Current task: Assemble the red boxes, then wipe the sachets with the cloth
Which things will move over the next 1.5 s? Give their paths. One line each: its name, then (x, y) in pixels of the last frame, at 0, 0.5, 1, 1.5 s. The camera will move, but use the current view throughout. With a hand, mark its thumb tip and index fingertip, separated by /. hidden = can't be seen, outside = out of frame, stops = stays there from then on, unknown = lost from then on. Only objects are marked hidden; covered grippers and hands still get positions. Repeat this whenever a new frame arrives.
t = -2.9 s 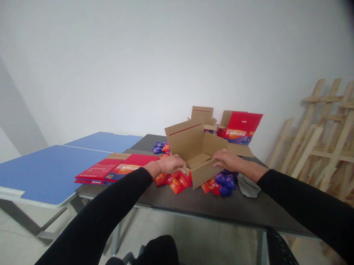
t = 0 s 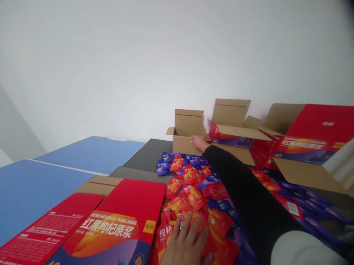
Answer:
right hand: (191, 143)/(190, 141) (190, 143)/(189, 141) (194, 144)/(190, 139) (197, 151)/(191, 145)

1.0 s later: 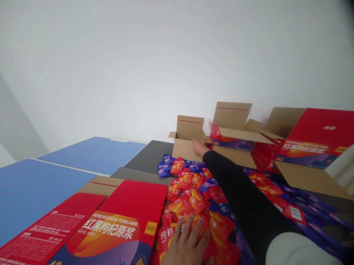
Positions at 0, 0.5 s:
right hand: (195, 146)/(191, 141) (198, 153)/(192, 147)

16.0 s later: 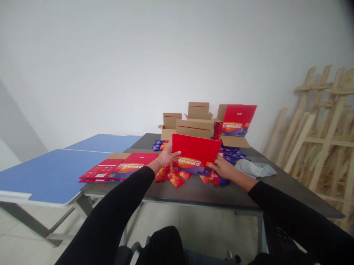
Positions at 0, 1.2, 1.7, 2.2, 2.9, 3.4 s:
red cardboard box: (195, 150) (178, 122) (171, 114) (172, 115) (175, 117) (175, 117)
left hand: (182, 153)/(180, 143) (180, 178)/(183, 171) (181, 180)/(184, 173) stops
right hand: (209, 165)/(205, 164) (189, 130)/(187, 129) (179, 121)/(178, 120) (178, 120)/(179, 120) (180, 120)/(182, 120) (182, 124)/(182, 124)

